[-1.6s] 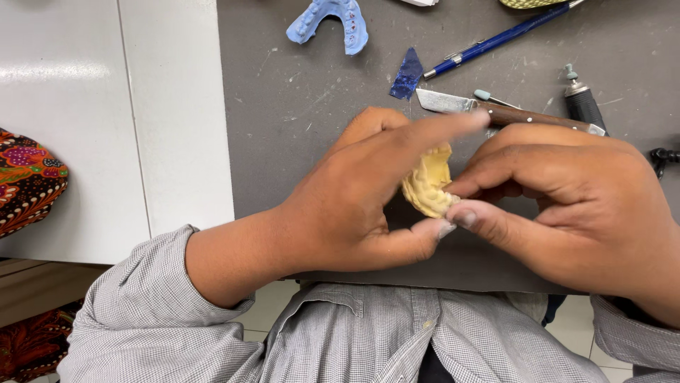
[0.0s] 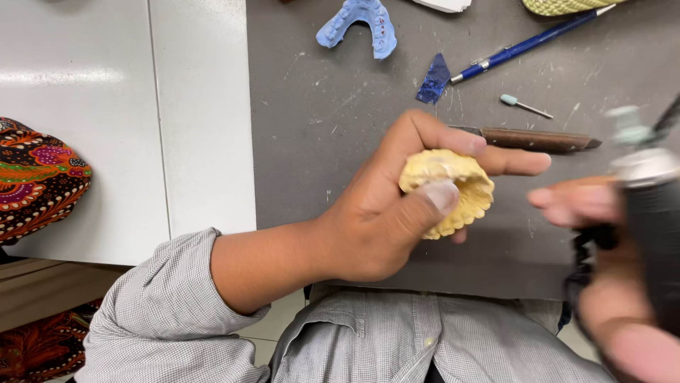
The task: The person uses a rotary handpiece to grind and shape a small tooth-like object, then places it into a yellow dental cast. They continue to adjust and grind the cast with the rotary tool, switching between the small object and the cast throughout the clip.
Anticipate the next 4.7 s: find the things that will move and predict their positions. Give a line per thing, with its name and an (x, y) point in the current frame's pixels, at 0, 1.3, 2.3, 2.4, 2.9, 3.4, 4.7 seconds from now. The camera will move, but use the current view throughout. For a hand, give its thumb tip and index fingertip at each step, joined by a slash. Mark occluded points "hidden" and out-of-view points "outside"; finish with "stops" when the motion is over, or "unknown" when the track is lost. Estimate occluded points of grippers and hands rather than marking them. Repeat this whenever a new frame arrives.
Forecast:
yellow dental cast: (448, 191) (428, 180) (429, 181) (429, 181) (430, 182) stops
black rotary handpiece: (653, 239) (479, 252) (475, 252) (477, 253) (475, 252) (475, 253) (480, 254)
small grinding bur: (627, 128) (446, 195) (444, 196) (446, 197) stops
left hand: (446, 181)/(459, 167) (442, 203)/(431, 158) (442, 202)/(433, 159) (447, 203)/(433, 157) (445, 203)/(433, 159) stops
right hand: (570, 256)/(589, 204) (476, 287)/(479, 258) (476, 282)/(464, 250) (477, 279)/(471, 250) (473, 286)/(472, 261) (473, 285)/(469, 254) (478, 279)/(486, 264)

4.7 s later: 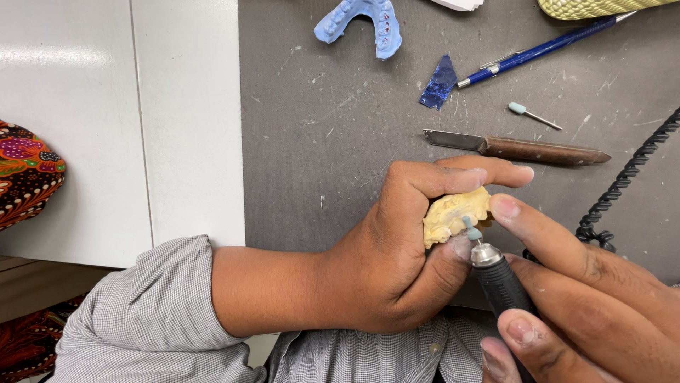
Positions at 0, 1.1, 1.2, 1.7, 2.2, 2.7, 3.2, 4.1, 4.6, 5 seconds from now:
black rotary handpiece: (506, 297) (504, 301) (500, 300) (500, 299) (501, 294) (498, 297) (503, 294) (505, 295) (494, 292) (489, 289)
left hand: (471, 238)/(460, 191) (472, 246)/(460, 193) (470, 244)/(459, 192) (475, 246)/(460, 193) (471, 232)/(460, 189) (474, 233)/(462, 190) (473, 232)/(462, 190) (473, 235)/(462, 191) (467, 225)/(461, 186) (469, 225)/(460, 187)
right hand: (495, 314)/(505, 300) (499, 315)/(501, 284) (498, 316)/(502, 279) (495, 311)/(501, 273) (497, 308)/(511, 274) (494, 307)/(506, 268) (492, 321)/(495, 294) (492, 305)/(495, 278) (482, 323)/(485, 291) (477, 314)/(488, 289)

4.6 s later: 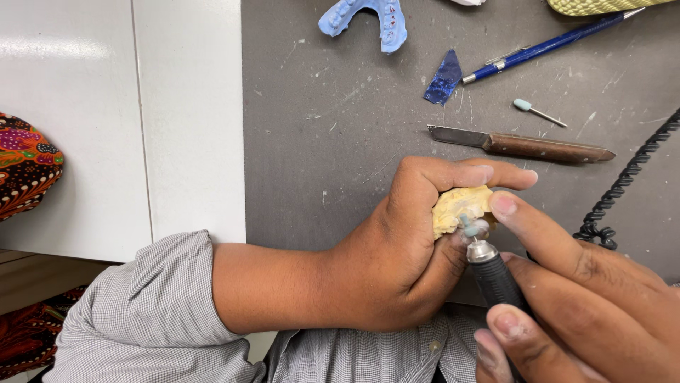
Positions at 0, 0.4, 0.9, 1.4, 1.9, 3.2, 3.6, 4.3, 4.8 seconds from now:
black rotary handpiece: (499, 292) (495, 288) (508, 284) (505, 291) (501, 289) (515, 289) (509, 293) (509, 291) (499, 292)
right hand: (487, 322)/(490, 290) (482, 314)/(493, 288) (489, 314)/(493, 289) (495, 307)/(503, 273) (488, 313)/(504, 284) (495, 317)/(500, 295) (495, 309)/(500, 281) (495, 304)/(513, 272) (484, 310)/(496, 282)

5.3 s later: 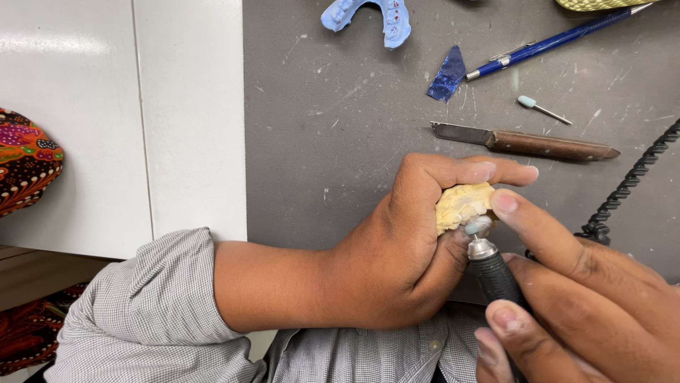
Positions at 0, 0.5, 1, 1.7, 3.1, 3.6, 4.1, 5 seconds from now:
yellow dental cast: (464, 205) (472, 195) (496, 227) (509, 202) (521, 236) (539, 238) (539, 225) (562, 187)
black rotary handpiece: (499, 288) outside outside outside (668, 160) outside outside outside
wooden-handled knife: (525, 144) (525, 144) (525, 144) (525, 144) (567, 147) outside stops
small grinding bur: (472, 228) (652, 134) (654, 112) outside (586, 22) outside outside hidden
left hand: (475, 221)/(470, 183) (477, 202)/(494, 162) (499, 223)/(529, 187) (498, 206)/(500, 158) (513, 229)/(531, 194) (519, 230)/(500, 209) (539, 219)/(531, 187) (564, 185)/(580, 146)
right hand: (486, 314)/(499, 293) outside outside outside (632, 166)/(605, 125) (667, 133)/(678, 116) outside outside

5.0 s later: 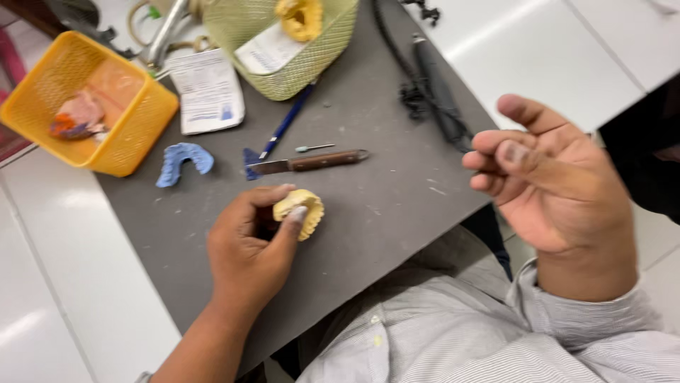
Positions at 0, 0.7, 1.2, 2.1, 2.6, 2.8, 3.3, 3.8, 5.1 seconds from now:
yellow dental cast: (300, 213) (303, 198) (305, 200) (306, 220) (308, 225) (304, 226) (305, 214) (310, 218) (303, 211)
left hand: (298, 211)/(288, 193) (288, 200)/(276, 184) (292, 207)/(280, 197) (306, 209)/(293, 192) (316, 214)/(298, 190) (318, 223)/(299, 199) (318, 232)/(299, 208) (319, 232)/(302, 208) (312, 207)/(297, 200)
right hand: (523, 152)/(509, 114) (415, 245)/(433, 228) (316, 200)/(303, 180) (369, 177)/(363, 163) (353, 205)/(340, 178) (357, 216)/(343, 179) (356, 233)/(356, 187) (367, 234)/(358, 190) (343, 215)/(351, 192)

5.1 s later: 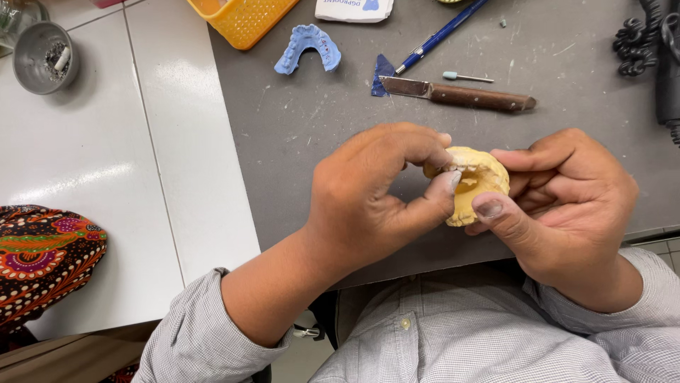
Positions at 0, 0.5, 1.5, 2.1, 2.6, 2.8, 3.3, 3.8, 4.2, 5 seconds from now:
yellow dental cast: (474, 185) (462, 183) (422, 196) stops
black rotary handpiece: (668, 69) (668, 69) outside (473, 310) (496, 234) (504, 201) (563, 117) (675, 110) outside (550, 40)
small grinding bur: hidden hidden hidden (415, 280) (441, 214) (444, 156) (483, 87) hidden hidden (445, 82)
bur with pale blue tip: (466, 78) (466, 78) (466, 78) (466, 78) (466, 78) (466, 78) (466, 78) (466, 78) (466, 78) (357, 89)
left hand: (454, 172)/(439, 158) (440, 171)/(428, 161) (525, 337)/(498, 244) outside/(583, 371) (440, 285)/(440, 251) (405, 198)/(405, 160) (448, 131)/(428, 55) (448, 65)/(466, 40) (395, 72)/(398, 63) (362, 88)/(348, 74)
right hand: (490, 194)/(505, 163) (466, 189)/(483, 164) outside (458, 330)/(455, 310) (474, 283)/(503, 287) (484, 256)/(503, 258) (534, 173)/(578, 170) (625, 162)/(666, 161) outside (527, 79)/(566, 11)

